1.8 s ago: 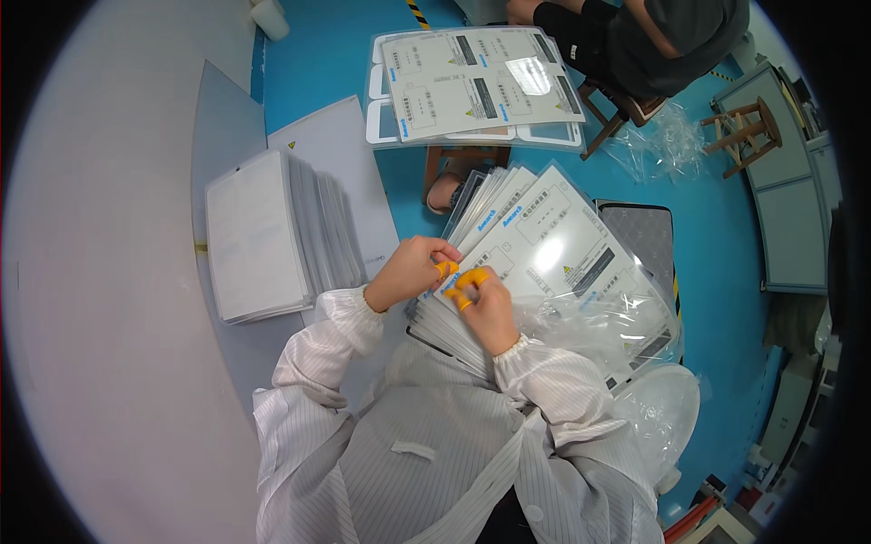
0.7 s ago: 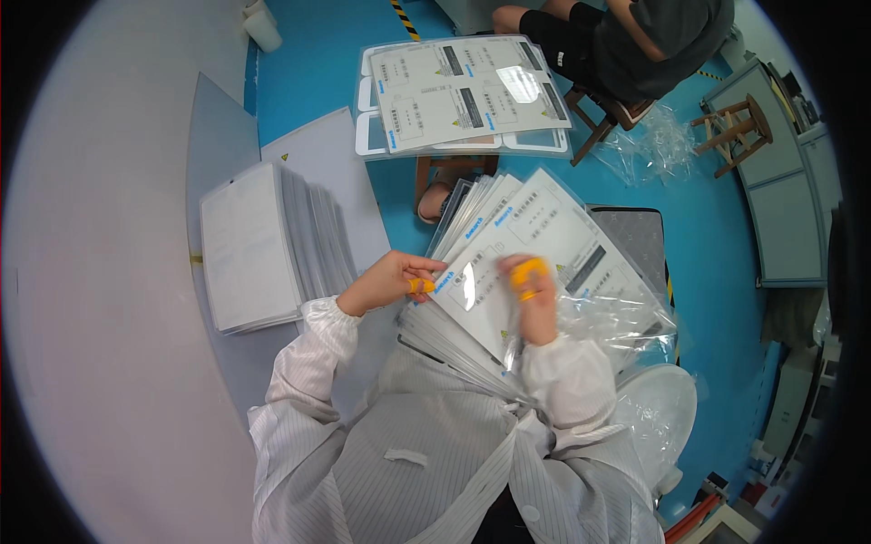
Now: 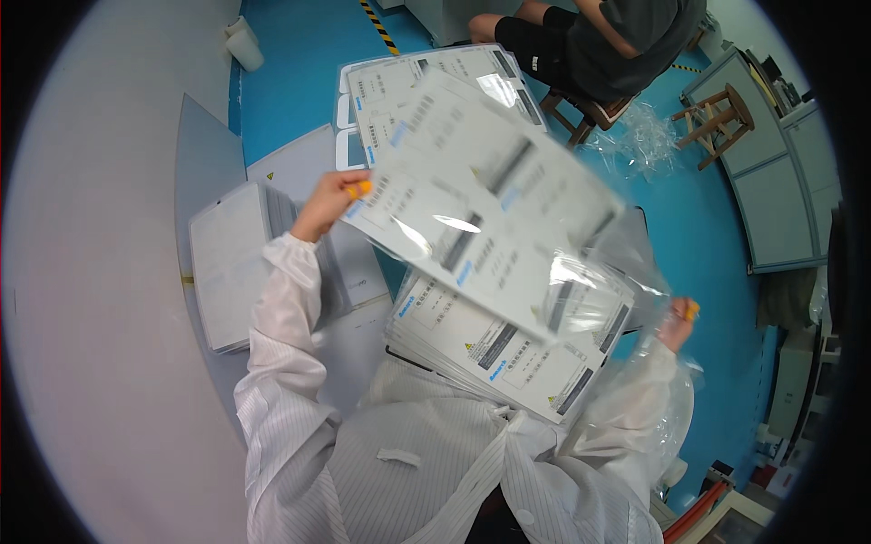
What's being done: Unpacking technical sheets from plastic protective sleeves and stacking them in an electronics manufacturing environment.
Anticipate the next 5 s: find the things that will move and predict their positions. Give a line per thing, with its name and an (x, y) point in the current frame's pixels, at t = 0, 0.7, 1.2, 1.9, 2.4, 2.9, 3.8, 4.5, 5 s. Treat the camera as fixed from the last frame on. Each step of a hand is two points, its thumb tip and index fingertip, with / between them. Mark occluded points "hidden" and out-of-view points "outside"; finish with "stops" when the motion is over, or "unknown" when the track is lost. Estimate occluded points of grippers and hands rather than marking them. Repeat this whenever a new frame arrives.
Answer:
white printed label sheet: (483, 204) (442, 103) (436, 104) (436, 104) (436, 104) (436, 104) hidden hidden hidden
white printed label sheet: (510, 330) (510, 330) (488, 281) (491, 272) (493, 269) (500, 266) (460, 102) (439, 101) (439, 101)
bunch of clear plastic film: (637, 299) (674, 342) (568, 301) (554, 288) (558, 288) (569, 285) (709, 305) (616, 320) (550, 280)
left hand: (367, 191)/(374, 179) (361, 140)/(351, 133) (393, 291)/(402, 283) (409, 264)/(416, 259) (405, 267)/(412, 262) (401, 272)/(411, 260) (353, 140)/(358, 129) (389, 223)/(396, 216) (405, 280)/(409, 274)
right hand: (689, 301)/(682, 307) (770, 385)/(765, 370) (449, 301)/(450, 286) (413, 296)/(433, 275) (429, 279)/(436, 269) (500, 248)/(493, 238) (749, 369)/(743, 374) (573, 326)/(568, 311) (417, 305)/(432, 285)

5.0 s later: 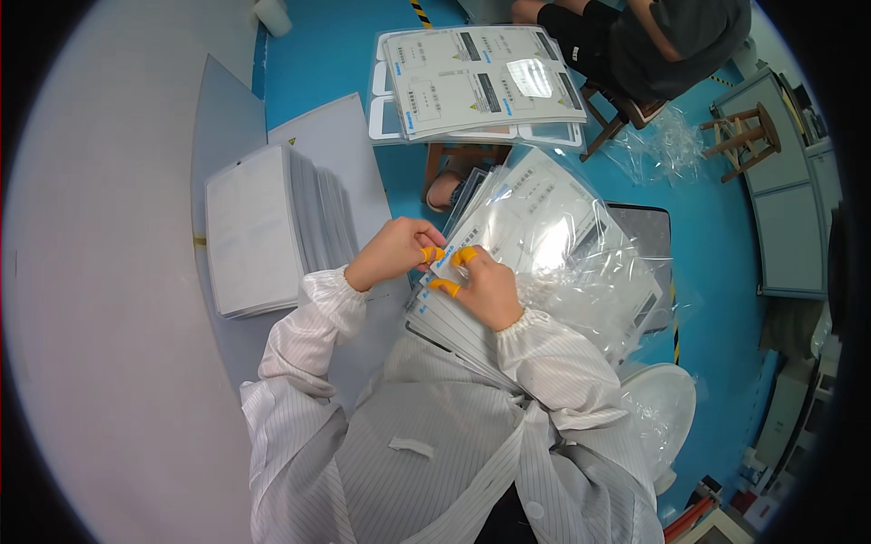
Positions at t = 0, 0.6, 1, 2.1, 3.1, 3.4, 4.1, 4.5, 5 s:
white printed label sheet: (547, 262) (549, 262) (555, 266) (549, 167) (506, 81) (502, 72) stops
white printed label sheet: hidden hidden hidden (569, 295) (569, 295) (547, 276) stops
bunch of clear plastic film: (585, 272) (579, 266) (589, 272) (705, 372) (666, 410) stops
left hand: (435, 255)/(440, 249) (428, 261)/(442, 247) (425, 268)/(443, 243) (416, 138)/(426, 127) (394, 123)/(400, 112) (415, 267)/(417, 257) (427, 268)/(435, 263) stops
right hand: (444, 283)/(462, 263) (442, 277)/(452, 264) (449, 277)/(449, 266) (737, 408)/(737, 399) (698, 351)/(704, 340) (563, 289)/(559, 264) (444, 292)/(455, 283) (440, 298)/(451, 288) (439, 298)/(449, 292)

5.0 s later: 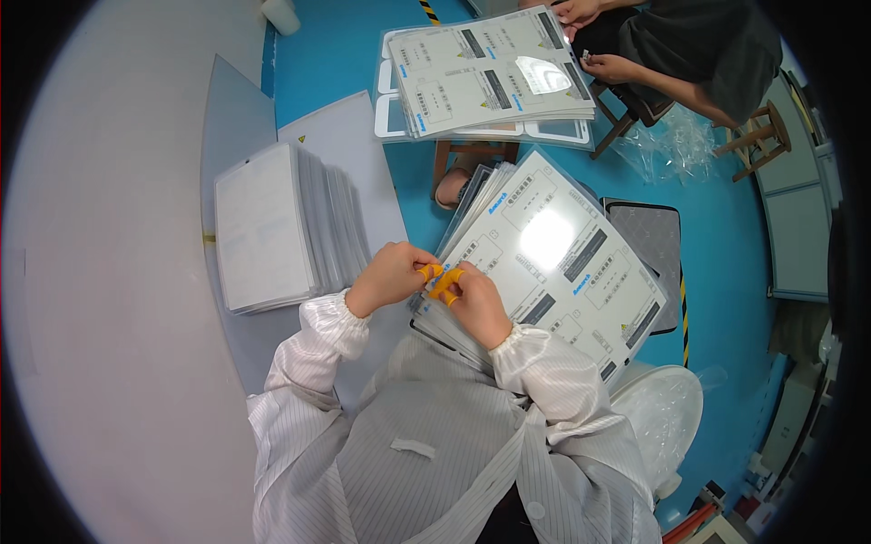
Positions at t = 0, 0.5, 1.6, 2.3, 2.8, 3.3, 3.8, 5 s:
white printed label sheet: (547, 272) (541, 266) (488, 70) (487, 80) stops
white printed label sheet: hidden hidden (542, 283) (542, 283) (540, 273) (545, 266) (546, 263) (549, 258)
bunch of clear plastic film: hidden (554, 277) (724, 316) (626, 325) (600, 288) (570, 296) (563, 300) (600, 282)
left hand: (425, 271)/(438, 265) (417, 274)/(431, 261) (379, 106)/(384, 96) (412, 180)/(422, 168) (432, 254)/(438, 240) (433, 269)/(439, 263) (435, 265)/(442, 262) (455, 226)/(468, 213)
right hand: (442, 296)/(451, 290) (600, 248)/(595, 237) (753, 409)/(748, 411) (592, 293)/(591, 277) (509, 243)/(513, 233) (451, 289)/(464, 268) (437, 290)/(450, 275) (598, 242)/(591, 242)

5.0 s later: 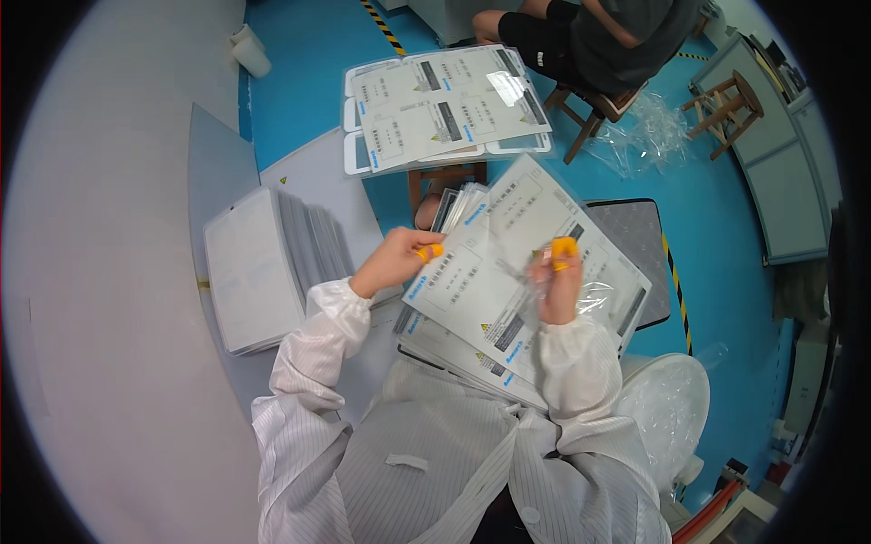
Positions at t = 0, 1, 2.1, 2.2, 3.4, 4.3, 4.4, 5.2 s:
white printed label sheet: (524, 269) (448, 102) (447, 103) (447, 103) (447, 103) (447, 103) (447, 103) hidden
white printed label sheet: hidden (521, 299) (516, 279) (517, 279) (526, 274) (517, 288) (508, 292) (444, 102)
bunch of clear plastic film: (578, 286) (662, 357) (589, 278) (586, 283) (596, 291) (610, 289) (624, 292) (669, 347)
left hand: (430, 251)/(442, 236) (362, 124)/(362, 118) (417, 281)/(421, 271) (416, 281)/(420, 273) (410, 295)/(427, 271) (419, 242)/(435, 232) (412, 235)/(428, 227) (358, 130)/(359, 123)
right hand: (572, 247)/(565, 249) (713, 337)/(710, 308) (474, 237)/(483, 228) (462, 253)/(472, 242) (511, 253)/(505, 251) (604, 250)/(595, 254) (623, 253)/(614, 259) (743, 365)/(730, 334)

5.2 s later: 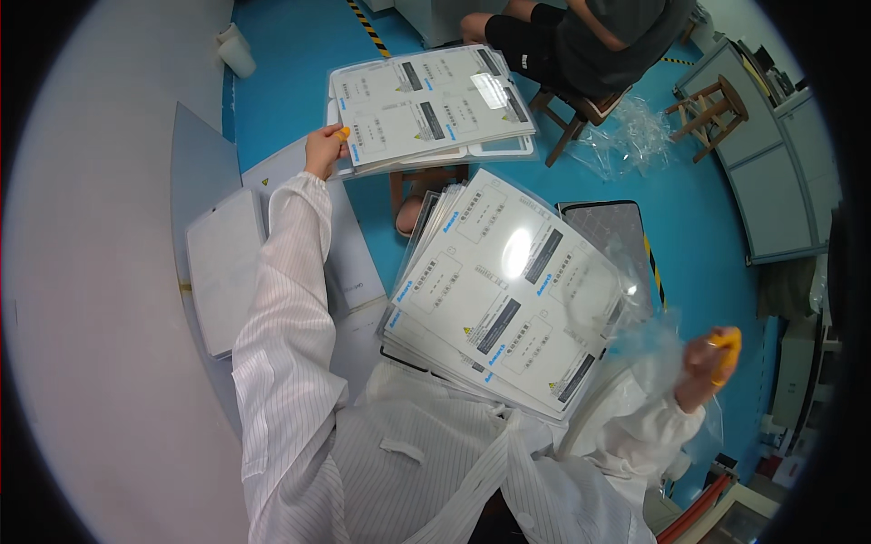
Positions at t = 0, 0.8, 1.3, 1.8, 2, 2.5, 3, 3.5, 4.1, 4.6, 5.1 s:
white printed label sheet: (509, 288) (513, 264) (514, 263) (514, 260) (511, 262) (505, 255) (449, 100) (427, 106) stops
white printed label sheet: hidden hidden hidden hidden hidden (507, 296) (507, 296) (507, 296) (516, 261) stops
bunch of clear plastic film: (653, 347) (560, 266) (546, 267) (546, 267) (568, 264) (605, 279) (692, 300) (618, 334) (529, 262) (543, 272) (538, 262)
left hand: (343, 131)/(344, 125) (401, 256)/(410, 246) (400, 263)/(409, 256) (399, 273)/(411, 261) (393, 273)/(405, 256) (419, 213)/(431, 206) (343, 118)/(348, 111) (337, 132)/(335, 126) (396, 258)/(402, 253) (405, 261)/(415, 254) (400, 267)/(407, 260)
right hand: (729, 362)/(715, 332) (433, 264)/(446, 250) (410, 280)/(427, 264) (426, 276)/(430, 260) (518, 232)/(509, 224) (601, 243)/(592, 247) (758, 373)/(751, 374) (552, 353)/(554, 326) (463, 247)/(467, 244) (419, 291)/(434, 267) (415, 282)/(432, 261)

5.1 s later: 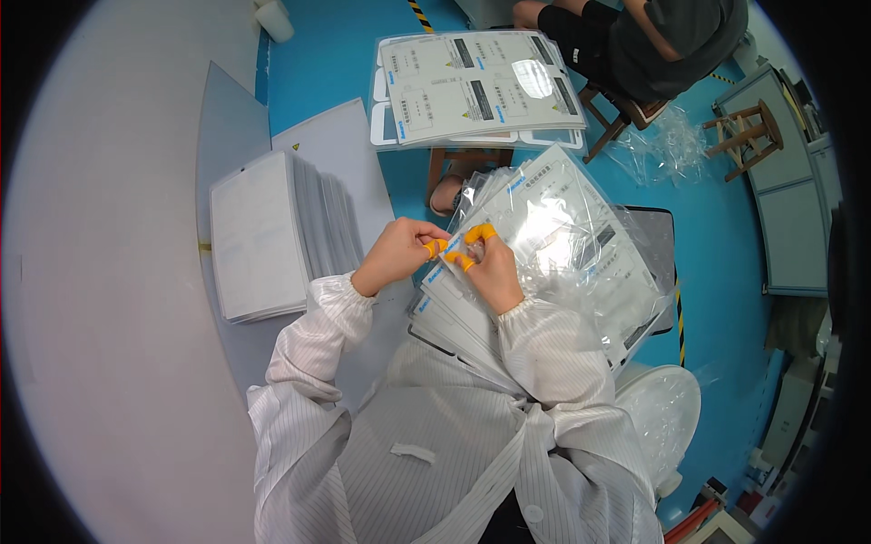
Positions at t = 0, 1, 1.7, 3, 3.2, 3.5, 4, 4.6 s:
white printed label sheet: (555, 253) (555, 249) (545, 160) (484, 85) stops
white printed label sheet: hidden hidden (563, 290) (563, 290) (563, 290) (541, 270) stops
bunch of clear plastic film: (578, 258) (608, 268) (705, 379) (673, 406) (663, 413) stops
left hand: (438, 247)/(445, 241) (429, 253)/(449, 231) (423, 129)/(434, 120) (388, 105)/(383, 102) (409, 169)/(412, 161) (421, 278)/(428, 268) (422, 278)/(436, 260) (422, 278)/(436, 256)
right hand: (450, 264)/(471, 244) (560, 232)/(558, 224) (744, 419)/(740, 417) (656, 343)/(659, 318) (523, 322)/(522, 288) (472, 292)/(469, 270) (444, 293)/(456, 277) (438, 296)/(446, 287)

